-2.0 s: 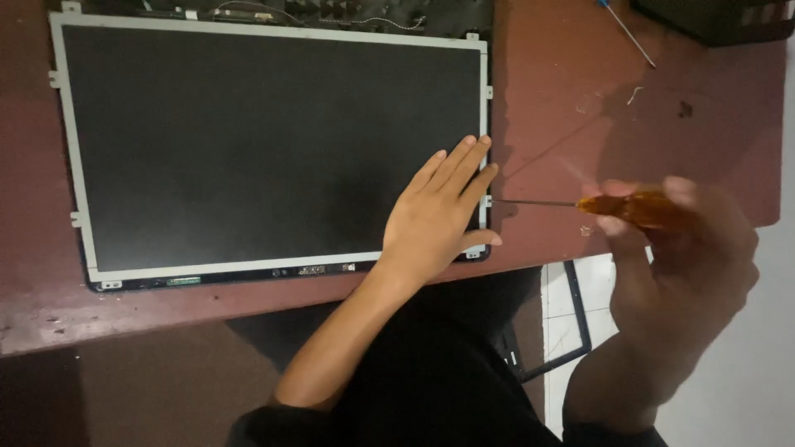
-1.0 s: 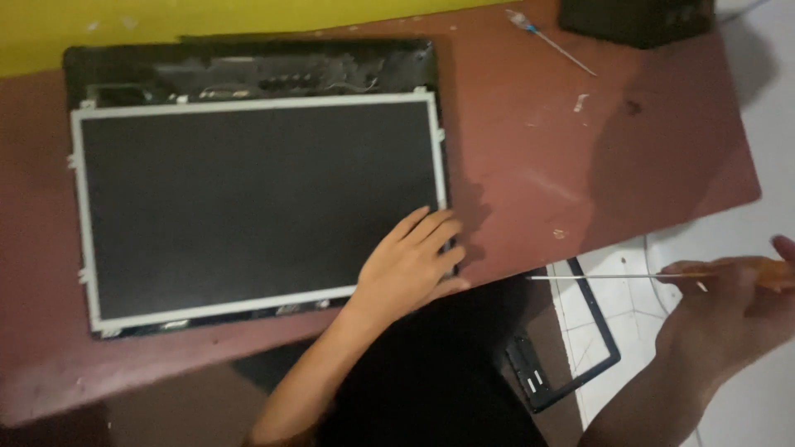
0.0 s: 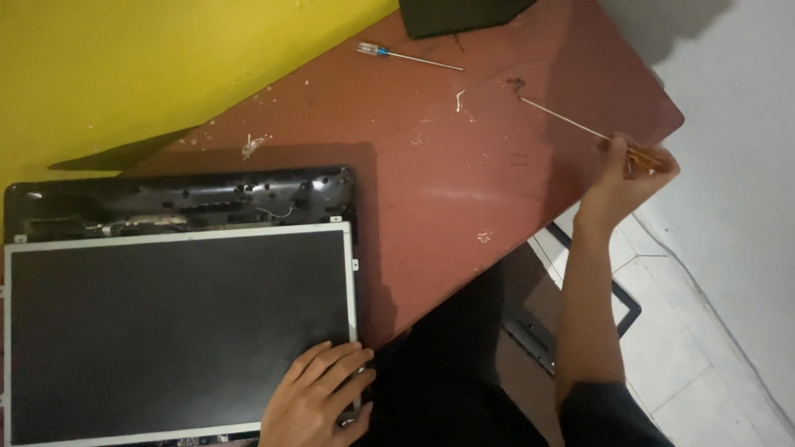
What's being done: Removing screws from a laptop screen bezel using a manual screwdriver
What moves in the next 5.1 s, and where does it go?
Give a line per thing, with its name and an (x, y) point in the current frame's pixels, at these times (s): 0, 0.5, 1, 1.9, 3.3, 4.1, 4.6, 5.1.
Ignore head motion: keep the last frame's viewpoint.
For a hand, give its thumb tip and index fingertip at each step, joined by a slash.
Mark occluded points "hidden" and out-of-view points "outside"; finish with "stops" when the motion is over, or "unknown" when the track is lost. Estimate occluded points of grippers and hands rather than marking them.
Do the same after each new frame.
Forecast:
orange-handled screwdriver: (609, 139) (612, 143) (625, 144) (595, 157) (450, 257) (487, 263) (483, 280) (485, 277)
laptop screen assembly: (180, 313) (180, 313) (180, 313) (190, 305) (216, 281) stops
left hand: (372, 400)/(376, 375) (376, 394)/(379, 370) (379, 389)/(381, 364) (368, 371)/(370, 361) (313, 325)/(306, 322) (323, 323)/(315, 320) (334, 321)/(326, 317) (375, 284)/(365, 270)
right hand: (621, 141)/(647, 153) (622, 143)/(652, 160) (637, 144)/(664, 164) (614, 156)/(636, 175) (467, 250)/(474, 239) (496, 249)/(532, 231) (499, 275)/(533, 256) (487, 273)/(545, 259)

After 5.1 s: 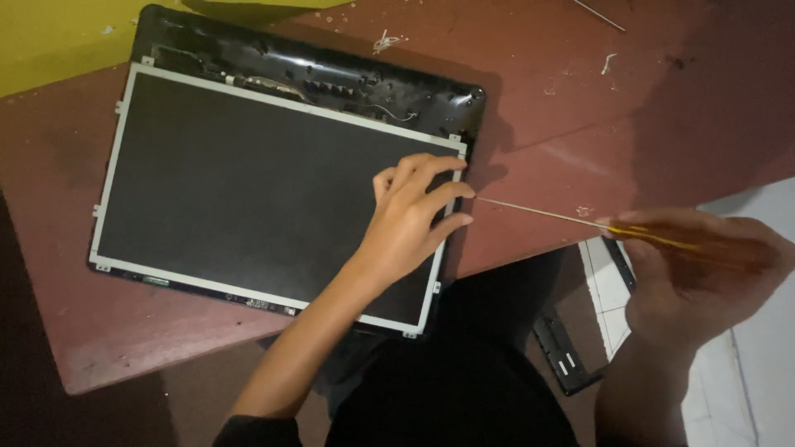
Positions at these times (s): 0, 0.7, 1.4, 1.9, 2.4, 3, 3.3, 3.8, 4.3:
orange-handled screwdriver: (624, 231) (579, 203) (540, 206) (503, 144) (512, 154) (525, 173) (515, 174) (509, 137) (496, 155)
left hand: (467, 217)/(469, 198) (463, 216)/(459, 195) (460, 213)/(454, 193) (462, 206)/(454, 166) stops
right hand: (622, 229)/(718, 224) (572, 205)/(644, 189) (522, 225)/(540, 198) (474, 174)/(513, 114) (528, 161)/(529, 94) (539, 173)/(573, 137) (523, 180)/(553, 123) (490, 130)/(530, 73) (498, 160)/(519, 101)

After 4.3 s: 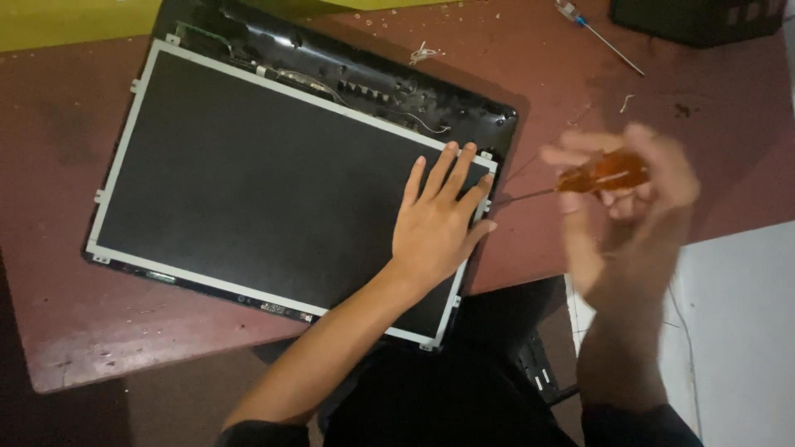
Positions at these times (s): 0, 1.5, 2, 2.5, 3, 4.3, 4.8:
orange-handled screwdriver: (581, 180) (597, 185) (577, 177) (584, 159) (586, 174) (585, 186) (598, 177)
right hand: (568, 184)/(634, 134) (605, 189)/(688, 137) (588, 184)/(633, 126) (571, 157)/(628, 98) (583, 175)/(643, 121) (592, 185)/(627, 158) (603, 186)/(660, 123)

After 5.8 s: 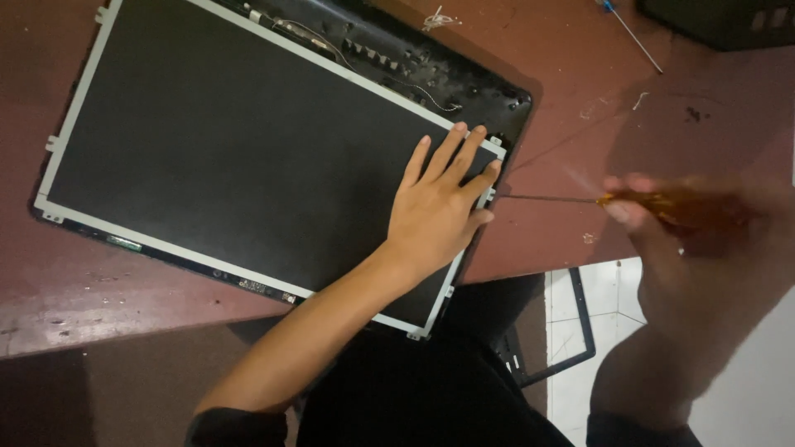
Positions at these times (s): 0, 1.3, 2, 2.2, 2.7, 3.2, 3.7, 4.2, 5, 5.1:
orange-handled screwdriver: (627, 201) (647, 195) (638, 211) (649, 209) (650, 207) (732, 258) (764, 233) (762, 210) (736, 233) (709, 239)
laptop screen assembly: (283, 137) (283, 137) (283, 137) (283, 137) (283, 137) (283, 137) (267, 140) (251, 150) (284, 163) (284, 163)
left hand: (486, 213)/(496, 170) (467, 195)/(505, 168) (463, 198)/(499, 169) (464, 198)/(498, 168) (461, 199)/(496, 171) (488, 232)/(505, 164) (437, 281)/(481, 221) (396, 317)/(443, 257) (485, 222)/(497, 199) (517, 214)/(530, 190)
right hand: (610, 193)/(695, 184) (638, 181)/(714, 169) (591, 195)/(707, 192) (662, 206)/(730, 188) (609, 190)/(749, 193) (777, 268)/outside (774, 239)/(787, 269) (769, 221)/(785, 242) (752, 245)/(776, 267) (721, 248)/(750, 272)

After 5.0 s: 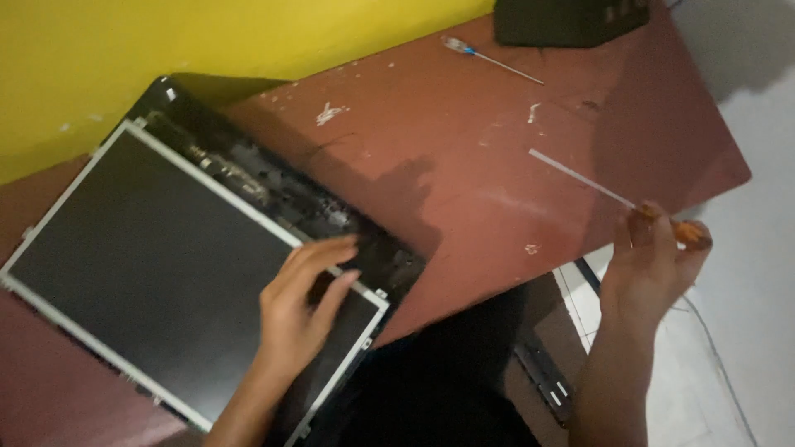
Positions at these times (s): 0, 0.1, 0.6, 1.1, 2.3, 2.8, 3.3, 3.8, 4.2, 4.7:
orange-handled screwdriver: (636, 209) (616, 221) (487, 261) (489, 265) (504, 290) (505, 284) (504, 299) (473, 297) (469, 297) (448, 319)
left hand: (357, 274)/(356, 254) (376, 261)/(376, 239) (339, 292)/(345, 284) (320, 309)/(304, 298) (336, 316)/(319, 312) (345, 308)/(335, 311) (380, 311)/(374, 298) (377, 310)/(371, 289) (372, 309)/(369, 296) (369, 302)/(365, 299)
right hand: (655, 216)/(684, 231) (630, 226)/(663, 243) (515, 266)/(523, 248) (514, 267)/(537, 244) (526, 283)/(570, 267) (521, 282)/(570, 262) (507, 293)/(556, 275) (467, 305)/(513, 280) (465, 302)/(512, 279) (449, 325)/(478, 311)

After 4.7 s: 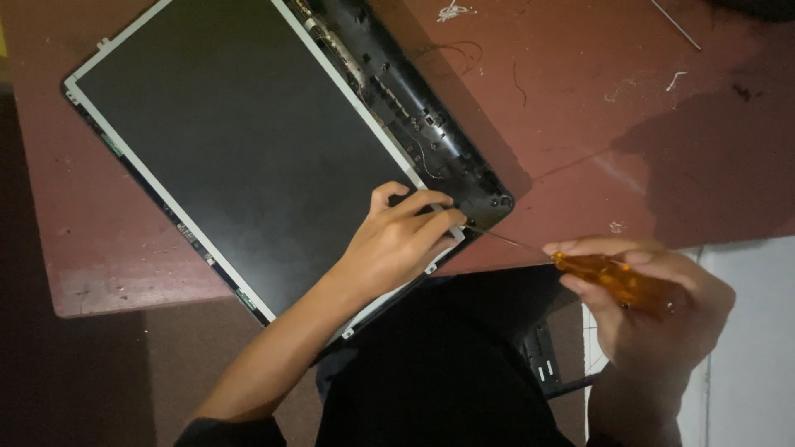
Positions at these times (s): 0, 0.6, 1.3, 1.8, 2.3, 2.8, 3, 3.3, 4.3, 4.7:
orange-handled screwdriver: (581, 267) (556, 255) (531, 196) (521, 197) (527, 216) (534, 220) (528, 212) (539, 229) (542, 216) (547, 220)
left hand: (452, 230)/(457, 225) (459, 246)/(432, 201) (450, 254)/(442, 195) (457, 238)/(438, 179) (452, 245)/(439, 179) (457, 247)/(440, 183) (463, 263)/(441, 184) (406, 212)/(419, 174) (383, 200)/(409, 175) (390, 201)/(408, 174)
right hand: (567, 274)/(643, 265) (538, 286)/(576, 250) (523, 225)/(553, 153) (541, 200)/(564, 158) (522, 234)/(541, 177) (521, 212)/(556, 187) (520, 218)/(555, 186) (514, 239)/(566, 216) (520, 221)/(630, 191) (543, 224)/(622, 194)

